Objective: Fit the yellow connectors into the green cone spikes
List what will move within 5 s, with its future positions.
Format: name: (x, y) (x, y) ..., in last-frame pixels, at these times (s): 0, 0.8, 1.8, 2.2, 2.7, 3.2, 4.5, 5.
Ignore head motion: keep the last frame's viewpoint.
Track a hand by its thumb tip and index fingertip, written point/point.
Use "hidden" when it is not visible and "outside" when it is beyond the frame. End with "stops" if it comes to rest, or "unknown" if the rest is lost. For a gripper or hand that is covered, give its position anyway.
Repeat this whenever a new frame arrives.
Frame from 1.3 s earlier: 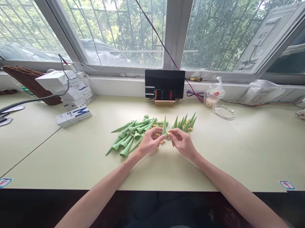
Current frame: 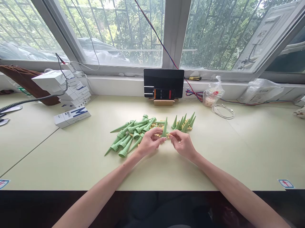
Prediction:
green cone spike: (165, 129) (166, 132) (165, 129) (166, 129) (165, 129) (166, 129) (163, 129) (156, 124)
yellow connector: (168, 135) (168, 137) (169, 135) (168, 135) (169, 135) (168, 137) (167, 134) (160, 130)
left hand: (168, 138)/(166, 134) (168, 140)/(165, 135) (167, 137)/(166, 132) (168, 137)/(166, 133) (168, 137)/(166, 133) (167, 138)/(169, 139) (166, 137)/(167, 135) (160, 133)/(157, 130)
right hand: (169, 136)/(170, 139) (169, 134)/(171, 140) (169, 135)/(171, 140) (169, 136)/(170, 140) (170, 136)/(170, 140) (168, 139)/(170, 141) (168, 135)/(168, 138) (166, 139)/(162, 140)

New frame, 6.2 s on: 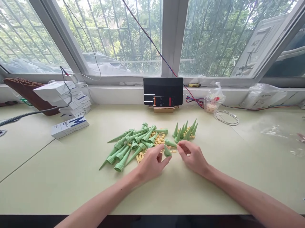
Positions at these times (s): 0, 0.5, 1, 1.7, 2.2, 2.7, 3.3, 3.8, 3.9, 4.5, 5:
yellow connector: (177, 145) (176, 144) (177, 144) (177, 144) (178, 144) (173, 151) (173, 147) stops
left hand: (171, 157)/(170, 153) (167, 154)/(167, 153) (169, 153)/(168, 148) (165, 149)/(164, 150) (163, 146)/(164, 145) (169, 152)/(170, 153) (163, 148)/(167, 148) (165, 148)/(167, 145) (167, 151)/(168, 148) (170, 156)/(169, 154) (170, 157)/(169, 154)

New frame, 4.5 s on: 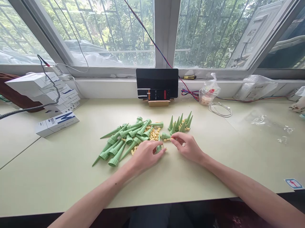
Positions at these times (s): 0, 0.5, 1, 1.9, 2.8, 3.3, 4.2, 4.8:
green cone spike: (159, 145) (159, 146) (160, 141) (160, 139) (162, 138) stops
yellow connector: (163, 149) (163, 147) (165, 143) (165, 142) (166, 142) stops
left hand: (165, 149)/(164, 147) (165, 150)/(164, 147) (164, 147)/(164, 140) (165, 147)/(166, 139) (164, 148)/(168, 139) (165, 148)/(169, 139) (165, 149)/(169, 140) (164, 149)/(171, 142)
right hand: (172, 140)/(171, 140) (172, 140)/(171, 141) (173, 140)/(172, 140) (172, 142)/(170, 142) (171, 143)/(170, 143) (172, 143)/(170, 142) (172, 141)/(172, 146) (171, 144)/(173, 149)

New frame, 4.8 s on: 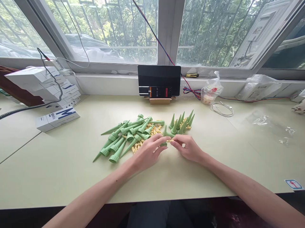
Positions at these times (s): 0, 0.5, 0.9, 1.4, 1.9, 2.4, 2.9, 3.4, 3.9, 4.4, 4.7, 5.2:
left hand: (165, 147)/(172, 140) (165, 147)/(172, 140) (165, 146)/(171, 139) (165, 147)/(166, 127) (165, 146)/(166, 128) (165, 148)/(167, 132) (165, 147)/(166, 131) (167, 149)/(167, 140) (168, 148)/(168, 140) (167, 145)/(168, 140) (168, 145)/(168, 143) (168, 146)/(169, 145)

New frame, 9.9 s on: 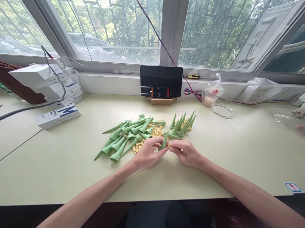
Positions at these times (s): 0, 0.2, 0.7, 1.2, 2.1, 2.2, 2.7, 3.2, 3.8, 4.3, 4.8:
green cone spike: (164, 141) (165, 142) (165, 143) (165, 143) (165, 143) (165, 143) (166, 136) (166, 139) (175, 144) (193, 132) (190, 133)
yellow connector: (170, 147) (171, 147) (170, 147) (170, 147) (170, 148) (170, 148) (172, 142) (173, 140) hidden hidden hidden
left hand: (169, 148)/(170, 148) (169, 148)/(170, 149) (168, 148)/(169, 149) (168, 148)/(169, 150) (168, 149)/(169, 151) (168, 148)/(169, 150) (169, 146)/(170, 140) (168, 148)/(168, 140) (170, 151)/(172, 145) (166, 147)/(170, 147) (166, 147)/(168, 150)
right hand: (171, 147)/(171, 153) (170, 147)/(173, 154) (170, 147)/(171, 153) (170, 148)/(172, 154) (170, 148)/(171, 154) (170, 148)/(170, 153) (172, 142)/(174, 149) (176, 137)/(175, 142) (179, 139)/(179, 143) (194, 124)/(197, 132) (189, 126)/(192, 132)

